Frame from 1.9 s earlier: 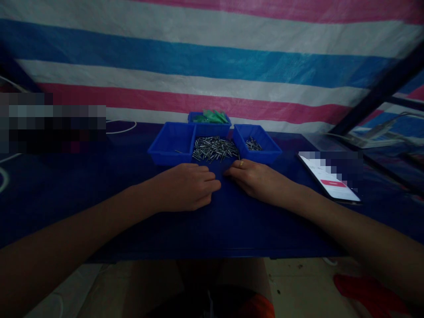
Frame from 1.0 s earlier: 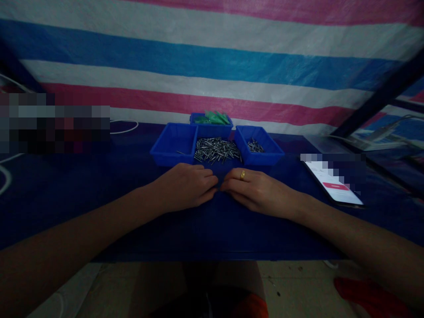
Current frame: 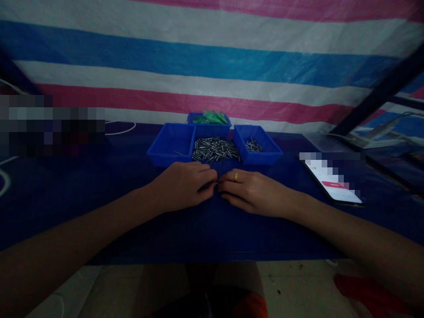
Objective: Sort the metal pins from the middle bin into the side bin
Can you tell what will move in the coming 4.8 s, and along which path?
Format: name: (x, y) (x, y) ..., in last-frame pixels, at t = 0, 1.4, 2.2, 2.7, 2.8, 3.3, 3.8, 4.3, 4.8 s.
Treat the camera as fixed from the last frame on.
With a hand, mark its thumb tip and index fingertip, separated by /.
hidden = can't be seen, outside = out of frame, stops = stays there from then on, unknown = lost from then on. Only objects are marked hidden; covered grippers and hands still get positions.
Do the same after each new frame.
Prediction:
small metal pin: (217, 183) (221, 182) (220, 183) (219, 183) (219, 183) (222, 181) (227, 190) stops
left hand: (211, 185)/(209, 185) (216, 184)/(214, 183) (214, 187)/(211, 187) (214, 190)/(209, 188) (212, 188)/(208, 186) (218, 184)/(214, 181) (222, 193)/(220, 191) (222, 195)/(221, 191) (223, 196)/(217, 193)
right hand: (225, 197)/(219, 195) (225, 199)/(215, 196) (224, 189)/(226, 185) (225, 187)/(226, 186) (225, 187)/(224, 186) (225, 187)/(227, 187) (227, 190)/(227, 191) stops

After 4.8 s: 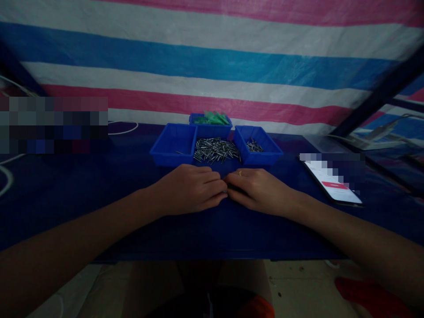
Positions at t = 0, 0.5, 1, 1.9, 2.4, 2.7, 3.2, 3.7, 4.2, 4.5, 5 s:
small metal pin: (227, 188) (220, 179) (219, 181) (227, 187) (220, 177) (222, 184) (221, 176) (225, 186) (220, 181) (221, 180) (217, 180)
left hand: (224, 195)/(218, 192) (214, 182)/(213, 180) (214, 185)/(209, 184) (223, 191)/(223, 187) (212, 178)/(212, 177) (219, 190)/(214, 191) (213, 179)/(213, 177) (224, 191)/(223, 186) (214, 185)/(211, 185) (214, 186)/(210, 186) (210, 183)/(207, 183)
right hand: (227, 191)/(230, 193) (225, 185)/(229, 185) (226, 186)/(227, 185) (226, 188)/(230, 192) (226, 183)/(227, 183) (227, 185)/(226, 185) (228, 183)/(227, 182) (228, 189)/(230, 192) (229, 181)/(226, 181) (228, 182)/(224, 179) (225, 195)/(221, 191)

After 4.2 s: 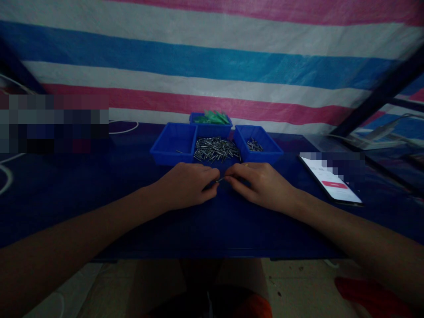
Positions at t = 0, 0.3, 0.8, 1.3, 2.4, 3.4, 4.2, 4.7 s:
left hand: (214, 184)/(211, 184) (214, 185)/(210, 185) (210, 182)/(208, 183) (212, 174)/(212, 169) (211, 180)/(205, 180) stops
right hand: (229, 180)/(227, 181) (228, 182)/(224, 179) (225, 194)/(221, 190) (227, 179)/(221, 175) (227, 181)/(225, 166) (227, 180)/(222, 164) (224, 185)/(215, 169) (225, 181)/(216, 172)

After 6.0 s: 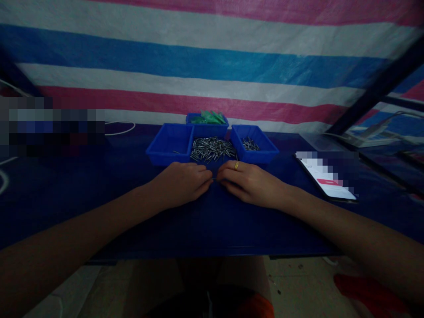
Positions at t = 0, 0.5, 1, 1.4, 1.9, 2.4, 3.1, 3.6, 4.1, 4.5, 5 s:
left hand: (209, 182)/(203, 184) (210, 180)/(201, 184) (209, 181)/(202, 184) (209, 182)/(202, 185) (209, 183)/(203, 186) (209, 181)/(203, 185) (209, 182)/(202, 184) (209, 182)/(202, 185) (208, 183)/(203, 184) (211, 180)/(206, 184) (213, 181)/(213, 181)

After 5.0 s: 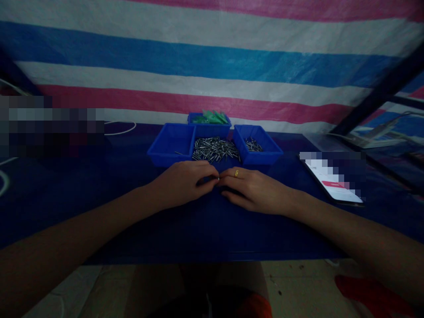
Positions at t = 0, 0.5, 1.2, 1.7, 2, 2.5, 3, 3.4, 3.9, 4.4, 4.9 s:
left hand: (215, 182)/(216, 182) (209, 183)/(209, 182) stops
right hand: (225, 194)/(218, 190) (222, 190)/(220, 181) (224, 185)/(227, 188) stops

